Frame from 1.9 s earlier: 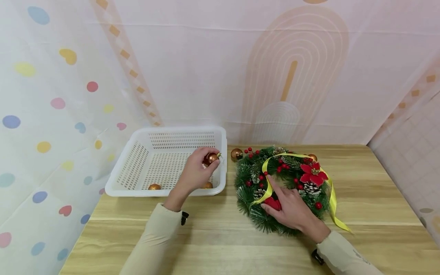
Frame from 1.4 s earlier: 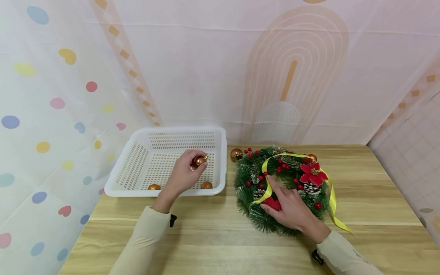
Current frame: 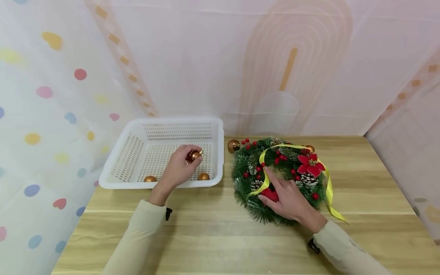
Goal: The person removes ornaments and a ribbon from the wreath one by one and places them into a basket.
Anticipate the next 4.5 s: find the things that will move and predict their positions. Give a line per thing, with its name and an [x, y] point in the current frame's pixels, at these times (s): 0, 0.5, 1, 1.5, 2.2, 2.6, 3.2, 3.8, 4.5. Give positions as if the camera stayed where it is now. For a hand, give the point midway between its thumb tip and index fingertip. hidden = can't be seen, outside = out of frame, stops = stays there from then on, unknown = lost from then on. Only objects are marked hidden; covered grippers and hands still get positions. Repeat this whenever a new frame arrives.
shiny copper ball ornament: [195, 156] [198, 161] [207, 145] stops
shiny copper ball ornament: [234, 146] [234, 146] [234, 146] [234, 146] [234, 146] [234, 146] [234, 146] [225, 164] [230, 179]
matte copper ball ornament: [309, 150] [309, 150] [309, 150] [309, 150] [309, 150] [309, 150] [309, 150] [289, 142] [283, 139]
yellow ribbon: [272, 147] [272, 147] [272, 147] [270, 150] [270, 150] [270, 151] [270, 151] stops
left hand: [192, 155] [194, 153] [216, 155] stops
right hand: [252, 181] [252, 181] [251, 182] [253, 188] [250, 174] [241, 172] [240, 172] [242, 180] [255, 187]

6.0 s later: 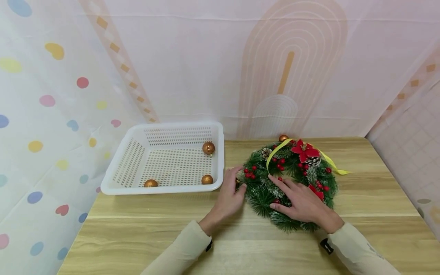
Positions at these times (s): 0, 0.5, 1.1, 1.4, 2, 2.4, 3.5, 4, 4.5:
shiny copper ball ornament: [237, 183] [234, 182] [236, 183] [236, 183] [238, 183] [239, 183] [244, 181] [245, 179] [240, 174]

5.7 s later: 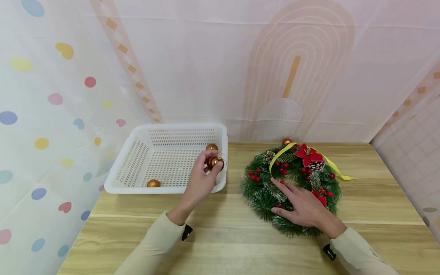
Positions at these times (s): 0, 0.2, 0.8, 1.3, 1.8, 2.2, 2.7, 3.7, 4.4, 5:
shiny copper ball ornament: [215, 163] [211, 162] [202, 160] [203, 158] [198, 157] stops
matte copper ball ornament: [287, 143] [287, 143] [287, 143] [287, 143] [287, 143] [287, 143] [287, 143] [287, 143] [256, 151] [252, 154]
left hand: [211, 158] [205, 156] [200, 155] [204, 153] [220, 160] stops
right hand: [261, 193] [261, 193] [261, 193] [261, 193] [261, 195] [266, 200] [259, 170] [252, 169] [255, 190] [259, 166]

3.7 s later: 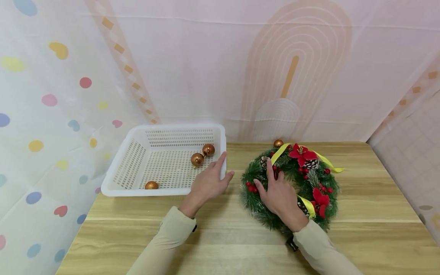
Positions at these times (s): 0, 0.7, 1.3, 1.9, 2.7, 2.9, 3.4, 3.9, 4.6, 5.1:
matte copper ball ornament: [278, 144] [255, 153] [251, 155] [251, 155] [239, 178] [242, 183] [242, 184] [242, 184] [243, 182] [244, 181]
yellow ribbon: [274, 159] [267, 165] [266, 164] [265, 163] [259, 176] stops
left hand: [219, 161] [220, 161] [220, 161] [220, 161] [220, 162] [220, 161] [220, 161] [220, 162] [243, 178] [239, 175]
right hand: [251, 169] [254, 191] [258, 166] [252, 162] [251, 182] [255, 183] [252, 174] [256, 176] stops

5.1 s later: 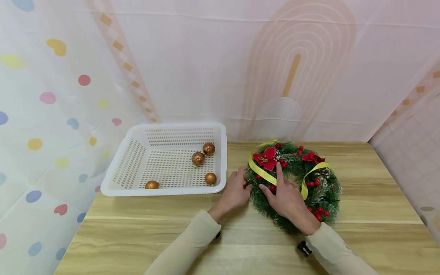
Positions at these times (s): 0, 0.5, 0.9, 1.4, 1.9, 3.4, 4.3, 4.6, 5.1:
matte copper ball ornament: [245, 181] [243, 180] [246, 182] [247, 184] [250, 184] [233, 170] [198, 160] stops
left hand: [239, 175] [240, 173] [243, 175] [244, 177] [246, 176] [230, 162] [193, 152] stops

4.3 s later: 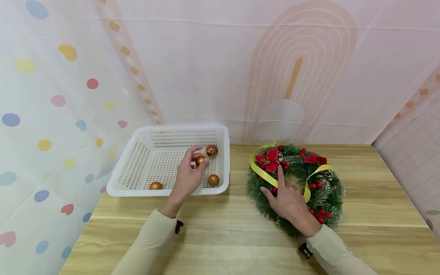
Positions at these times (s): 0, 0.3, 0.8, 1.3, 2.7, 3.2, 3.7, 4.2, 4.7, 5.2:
matte copper ball ornament: [201, 161] [200, 161] [200, 161] [199, 161] [181, 174] stops
left hand: [196, 153] [197, 154] [197, 154] [197, 154] [222, 168] [222, 169] [222, 169] [242, 172] [265, 175] [265, 176]
right hand: [260, 176] [260, 176] [260, 176] [260, 176] [290, 164] [314, 169] stops

